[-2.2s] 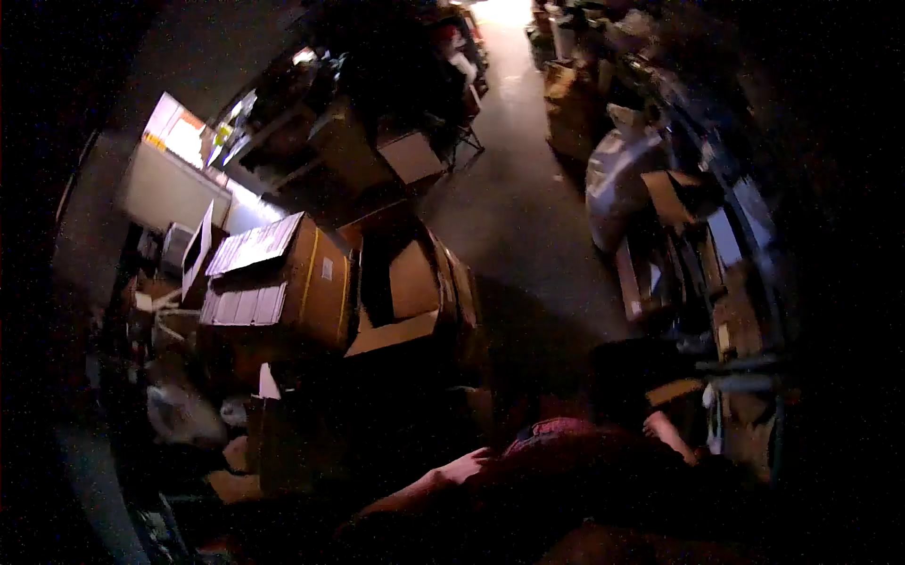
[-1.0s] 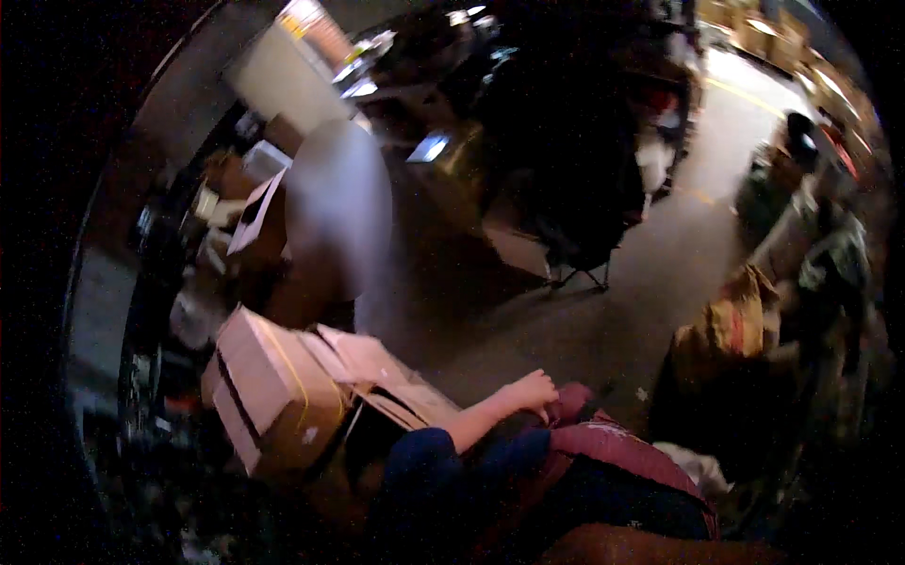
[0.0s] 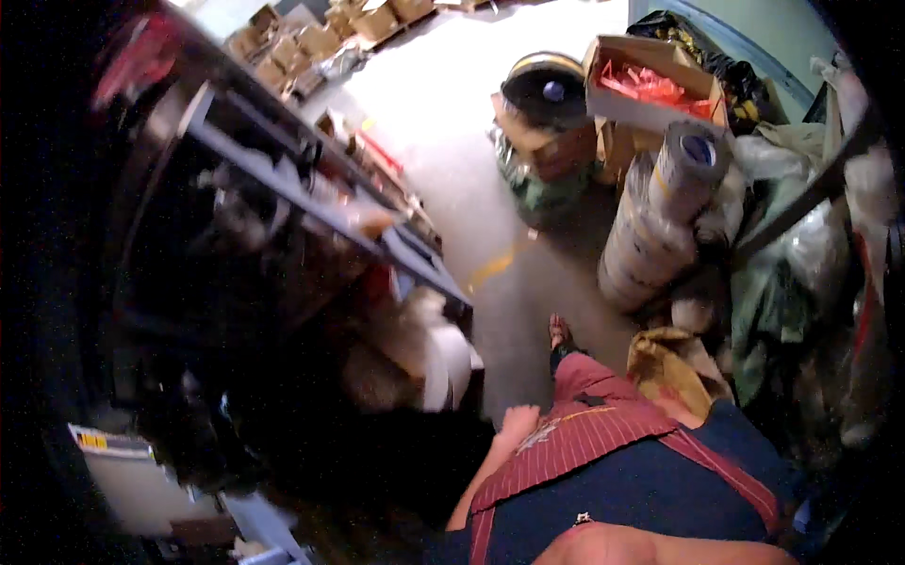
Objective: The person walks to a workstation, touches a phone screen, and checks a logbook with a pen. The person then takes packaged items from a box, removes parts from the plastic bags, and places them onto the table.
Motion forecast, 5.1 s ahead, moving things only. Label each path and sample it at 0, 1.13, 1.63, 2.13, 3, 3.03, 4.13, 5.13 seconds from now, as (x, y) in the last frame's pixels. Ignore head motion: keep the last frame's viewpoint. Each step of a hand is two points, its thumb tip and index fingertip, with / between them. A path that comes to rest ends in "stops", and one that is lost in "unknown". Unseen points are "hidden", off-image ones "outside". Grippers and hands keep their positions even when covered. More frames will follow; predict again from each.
left hand: (544, 422)/(536, 419) (414, 103)/(413, 106) (425, 138)/(425, 143) (401, 142)/(404, 152) (294, 100)/(293, 104) (299, 102)/(299, 106) (279, 123)/(282, 129) (226, 167)/(235, 171)
right hand: (656, 391)/(648, 388) (489, 161)/(493, 164) (456, 96)/(461, 99) (418, 87)/(422, 91) (366, 64)/(370, 66) (363, 65)/(367, 68) (296, 93)/(299, 94) (231, 161)/(229, 167)

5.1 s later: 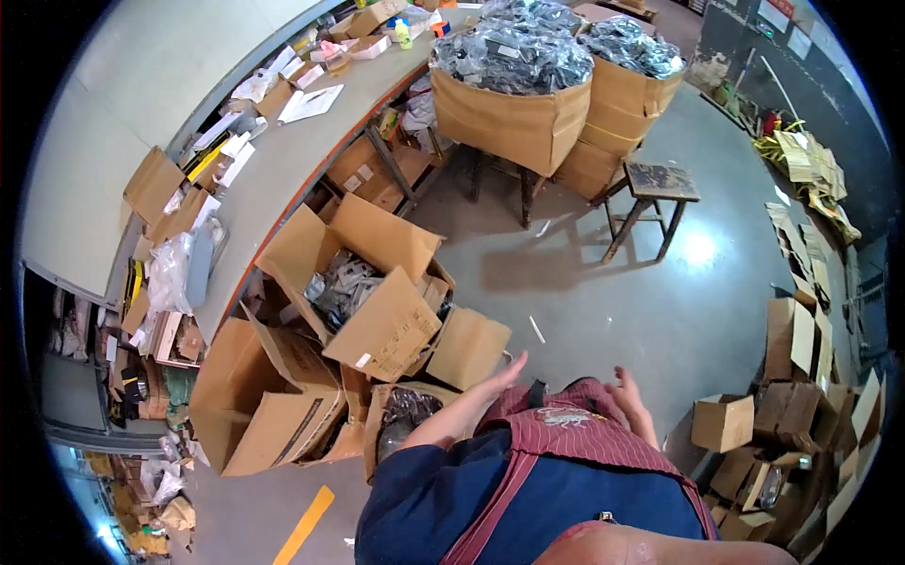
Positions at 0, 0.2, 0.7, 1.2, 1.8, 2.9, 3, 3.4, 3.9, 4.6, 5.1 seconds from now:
logbook on blue clipboard: (310, 105) (310, 105) (310, 105) (310, 105) (310, 105) (323, 107) (322, 111) (317, 122) stops
left hand: (530, 354)/(526, 361) (564, 285)/(561, 289) (524, 249)/(523, 252) (378, 212)/(381, 212) (294, 205)/(289, 204) (268, 218)/(254, 227) stops
right hand: (606, 387)/(616, 368) (630, 343)/(630, 337) (622, 95)/(616, 94) outside (349, 0)/(349, 7) (356, 95)/(350, 88) (358, 97)/(352, 89) (329, 81)/(324, 77) (316, 81)/(316, 76) (317, 84)/(320, 73) (320, 81)/(316, 80)

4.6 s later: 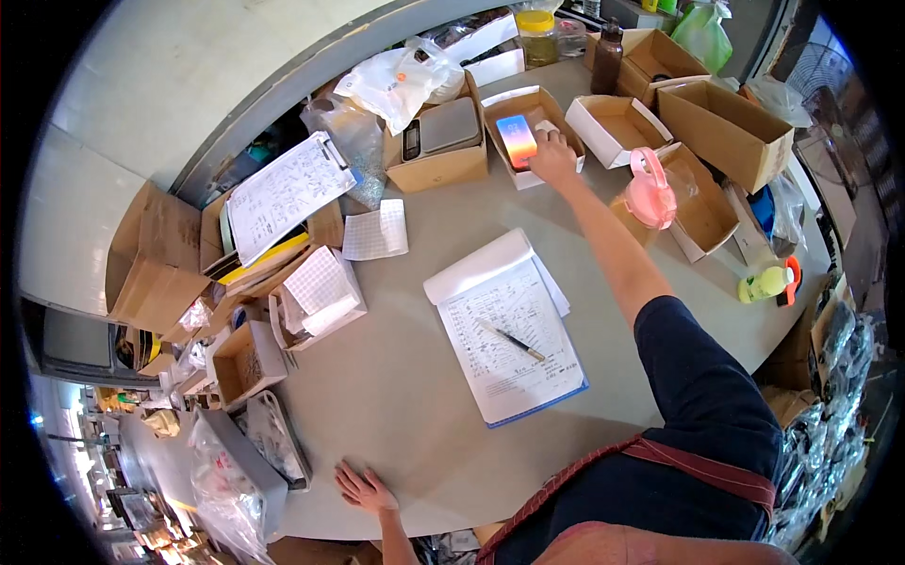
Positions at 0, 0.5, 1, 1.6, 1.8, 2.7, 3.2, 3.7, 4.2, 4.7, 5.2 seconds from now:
right hand: (528, 157)/(542, 133) (538, 159)/(528, 143) (536, 156)/(539, 132) (532, 159)/(529, 139) (533, 161)/(527, 142) (536, 160)/(527, 142) (536, 157)/(531, 132) (535, 161)/(525, 145) stops

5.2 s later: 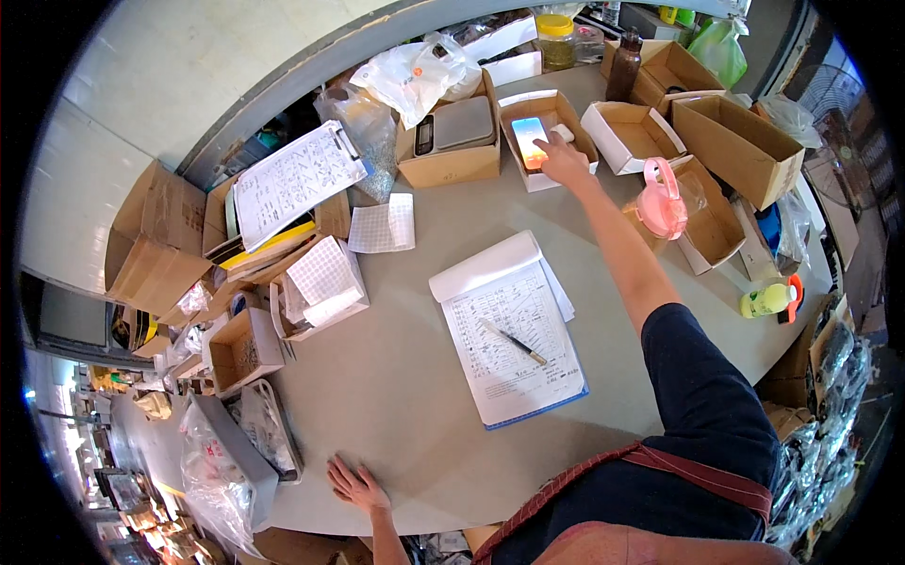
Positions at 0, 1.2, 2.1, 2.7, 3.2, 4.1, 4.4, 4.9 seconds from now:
shallow white cardboard box holding a phone: (546, 138) (546, 138) (546, 138) (546, 138) (546, 138) (548, 143) (561, 177) (559, 197)
right hand: (551, 162)/(537, 141) (548, 161)/(554, 135) (550, 164)/(539, 138) (550, 160)/(553, 131) (550, 160)/(554, 134) (541, 188)/(542, 179) (555, 228)/(552, 212) (561, 286)/(561, 256)

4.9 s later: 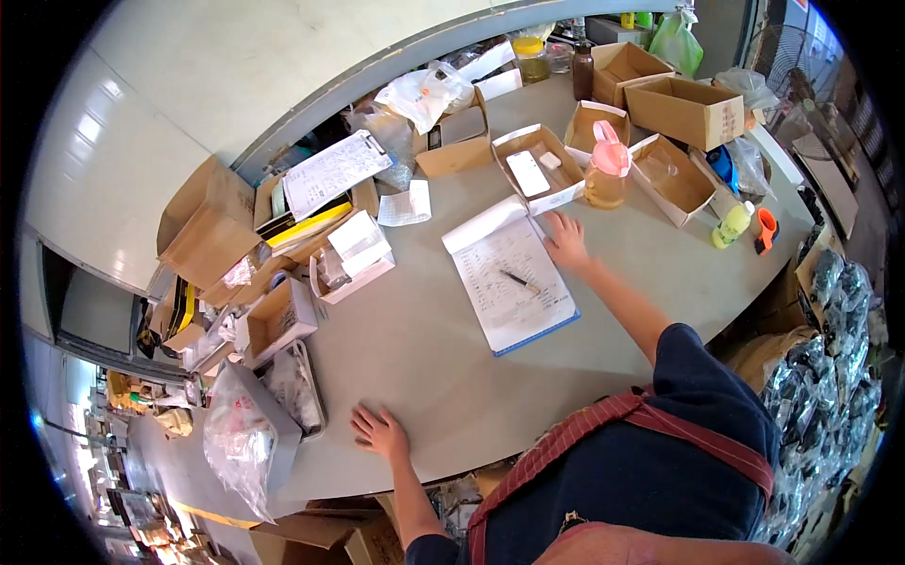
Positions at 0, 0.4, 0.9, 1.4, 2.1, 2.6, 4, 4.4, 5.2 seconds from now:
logbook on blue clipboard: (509, 277) (496, 290) (473, 339) (470, 352) stops
black pen: (520, 281) (520, 281) (520, 281) (520, 281) (520, 281) (520, 281) (520, 281) (520, 281) (483, 355)
right hand: (548, 239)/(544, 214) (527, 264)/(523, 244) (501, 314)/(495, 298) stops

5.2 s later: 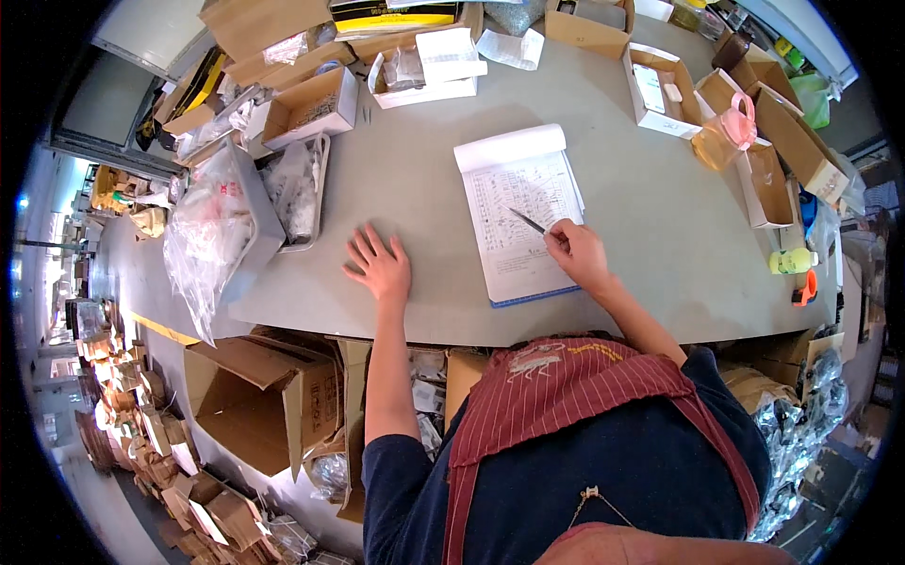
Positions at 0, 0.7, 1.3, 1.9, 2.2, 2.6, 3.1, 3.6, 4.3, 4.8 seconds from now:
black pen: (536, 226) (535, 232) (538, 234) (557, 241) (570, 260) stops
right hand: (548, 239)/(556, 235) (544, 242)/(548, 235) (547, 243)/(547, 236) (572, 254)/(574, 244) (590, 272)/(589, 261) (587, 273)/(587, 261) stops

